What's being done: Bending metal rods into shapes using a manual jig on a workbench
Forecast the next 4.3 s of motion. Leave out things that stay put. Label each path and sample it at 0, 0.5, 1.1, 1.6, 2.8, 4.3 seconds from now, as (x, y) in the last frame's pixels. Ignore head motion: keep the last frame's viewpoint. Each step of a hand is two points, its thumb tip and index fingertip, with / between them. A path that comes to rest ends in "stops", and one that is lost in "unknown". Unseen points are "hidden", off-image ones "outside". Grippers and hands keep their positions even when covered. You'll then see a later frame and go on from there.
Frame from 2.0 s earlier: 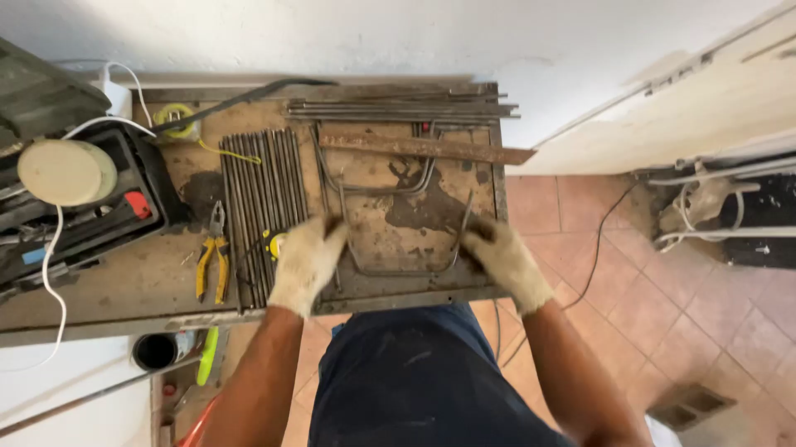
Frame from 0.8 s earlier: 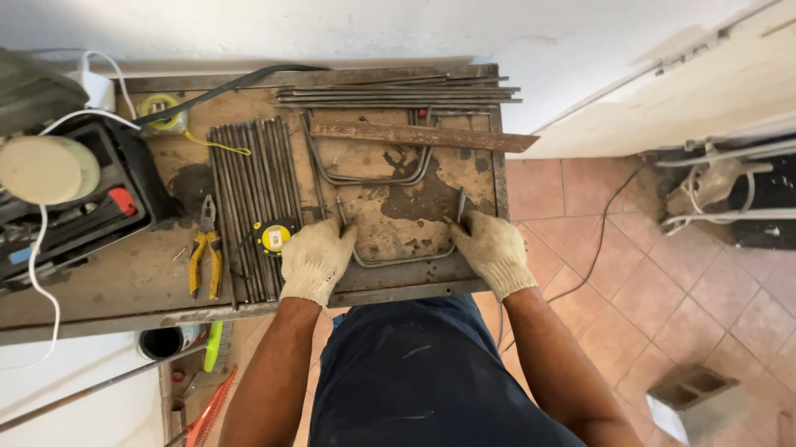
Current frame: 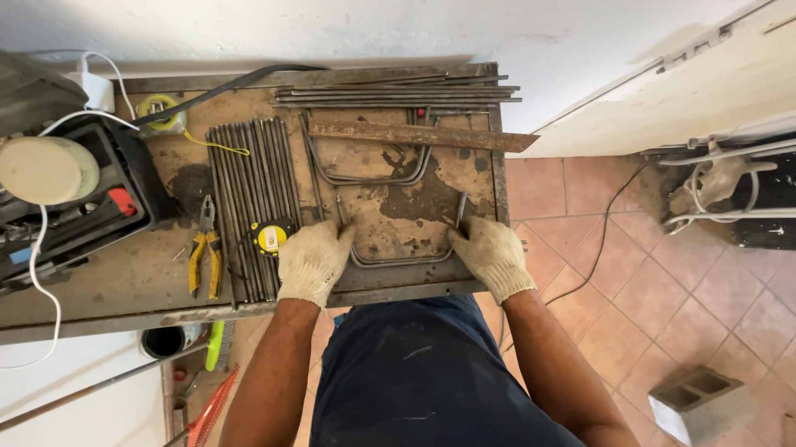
U-shaped bent steel rod: (400, 261) (402, 261) (402, 260) (402, 260) (509, 240) (505, 248)
U-shaped bent steel rod: (400, 263) (402, 263) (404, 262) (403, 262) (374, 253) (374, 253)
left hand: (353, 228)/(336, 244) (355, 227)/(337, 245) (355, 226)/(337, 242) (355, 225)/(340, 243) (501, 260)/(503, 239) (523, 250)/(504, 256)
right hand: (446, 230)/(464, 244) (446, 230)/(463, 241) (446, 226)/(463, 240) (441, 231)/(460, 242) (565, 262)/(555, 259) (547, 273)/(538, 277)

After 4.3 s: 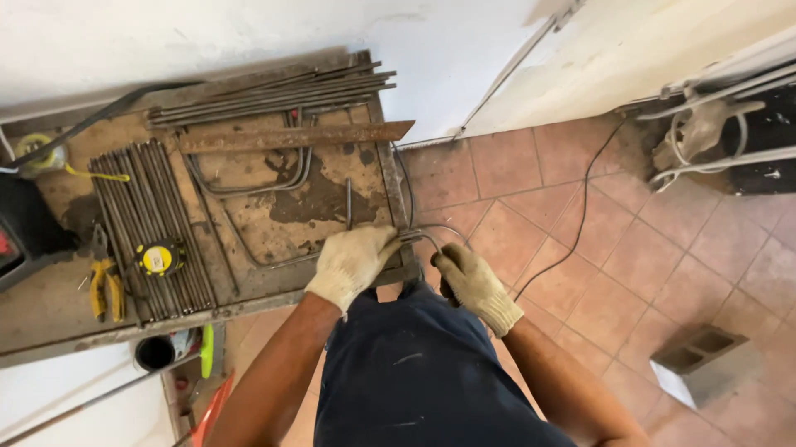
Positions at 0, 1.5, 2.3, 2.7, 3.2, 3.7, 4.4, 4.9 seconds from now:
rusty flat metal bar: (296, 138) (451, 253) (449, 256) (444, 256) (446, 238) (434, 252) (520, 370) (476, 362)
left hand: (401, 240)/(390, 247) (369, 251)/(361, 255) (373, 247)/(361, 252) (371, 246)/(360, 246) (372, 248)/(361, 253) (370, 250)/(361, 255) (372, 248)/(365, 245) (374, 243)/(357, 255)
right hand: (437, 260)/(435, 264) (474, 300)/(466, 261) (474, 297)/(456, 261) (471, 298)/(449, 262) (474, 290)/(466, 250) (468, 297)/(444, 258) (528, 423)/(527, 412) (466, 397)/(479, 397)

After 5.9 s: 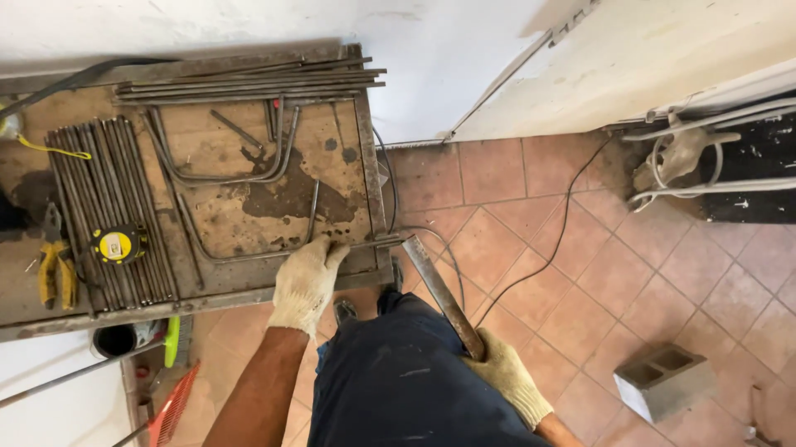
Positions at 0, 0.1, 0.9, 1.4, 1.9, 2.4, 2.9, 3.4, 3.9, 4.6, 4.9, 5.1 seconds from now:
U-shaped bent steel rod: (366, 245) (364, 245) (358, 248) (358, 248) (358, 245) (358, 248) (360, 246) (359, 244) (359, 247) (353, 253) (341, 261) (331, 258)
rusty flat metal bar: (455, 315) (456, 312) (461, 332) (448, 319) (438, 301) (436, 297) (431, 286) (431, 284) (465, 337) (479, 239) (335, 137) (263, 107)
left hand: (344, 245)/(332, 266) (345, 245)/(335, 265) (332, 243)/(327, 240) (329, 244)/(327, 247) (329, 245)/(332, 260) (333, 250)/(320, 273) (340, 259)/(321, 260) (345, 254)/(317, 252) (340, 250)/(322, 265) (371, 253)/(350, 265) (358, 254)/(356, 253) (352, 264)/(359, 251)
right hand: (461, 357)/(468, 355) (465, 353)/(474, 353) (470, 383)/(477, 352) (456, 360)/(458, 337) (447, 341)/(449, 344) (444, 336)/(447, 340) (421, 316)/(430, 318) (424, 312)/(429, 314) (475, 376)/(475, 372) (489, 278)/(494, 258) (384, 169)/(389, 140) (279, 127)/(276, 98)

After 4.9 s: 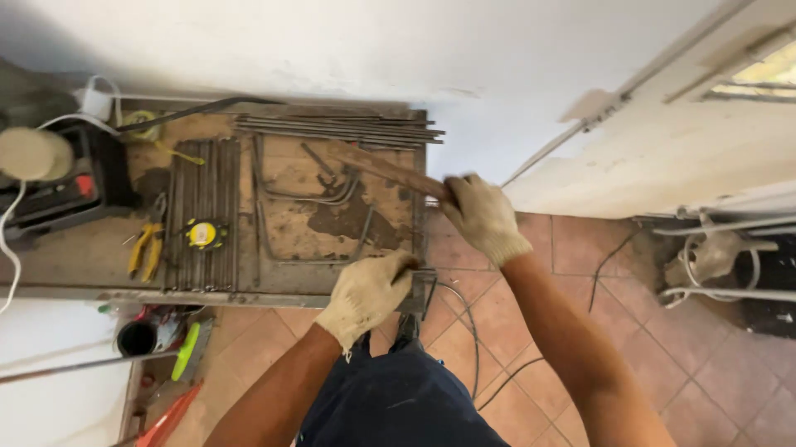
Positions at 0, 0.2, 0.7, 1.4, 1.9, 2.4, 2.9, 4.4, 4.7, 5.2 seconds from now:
U-shaped bent steel rod: (396, 273) (386, 271) (363, 260) (393, 263) (316, 260) (304, 260) (301, 259) (316, 259) stops
rusty flat metal bar: (400, 176) (346, 145) (314, 125) stops
left hand: (412, 268)/(408, 270) (405, 277)/(410, 270) (379, 280)/(395, 278) (357, 259)/(372, 256) (248, 247)/(277, 244) (260, 245)/(253, 261) (268, 247)/(252, 257) (286, 265)/(277, 258) (273, 257)/(265, 264) (271, 265)/(264, 268)
right hand: (440, 206)/(447, 184) (359, 161)/(361, 139) (405, 208)/(417, 199) (438, 264)/(432, 256) (362, 258)/(365, 262) (342, 255)/(355, 267) (327, 254)/(358, 269) (349, 239)/(368, 245) (347, 251)/(367, 257) (346, 246)/(371, 257)

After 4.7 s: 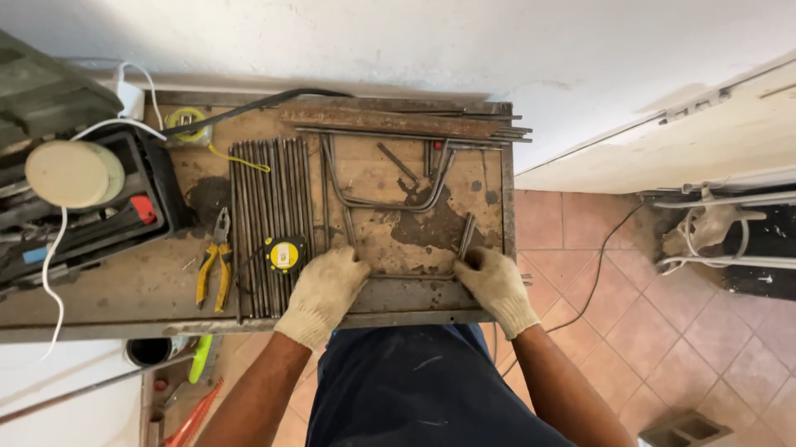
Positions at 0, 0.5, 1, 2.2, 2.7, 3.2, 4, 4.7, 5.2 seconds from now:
left hand: (357, 273)/(352, 282) (354, 281)/(350, 286) (361, 279)/(356, 283) (370, 280)/(363, 266) stops

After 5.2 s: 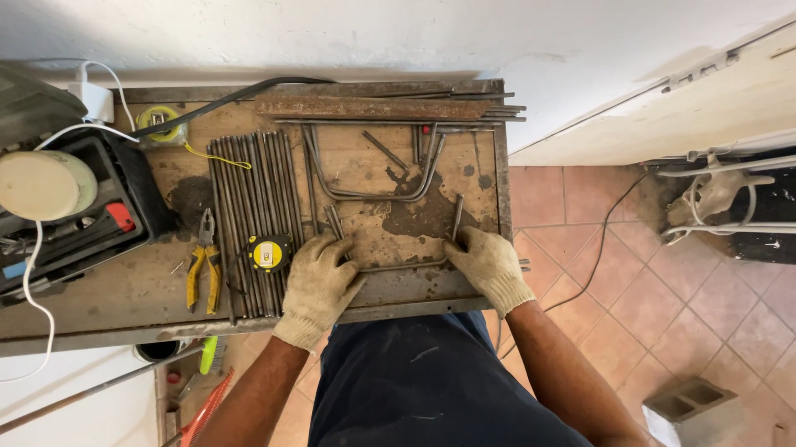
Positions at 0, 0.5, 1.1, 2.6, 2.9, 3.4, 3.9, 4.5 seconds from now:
left hand: (365, 271)/(355, 264) (364, 271)/(355, 264) (365, 273)/(355, 264) (365, 273)/(354, 263) (353, 266)/(347, 253) (342, 263)/(335, 239) (331, 255)/(332, 234) (354, 248)/(361, 227)

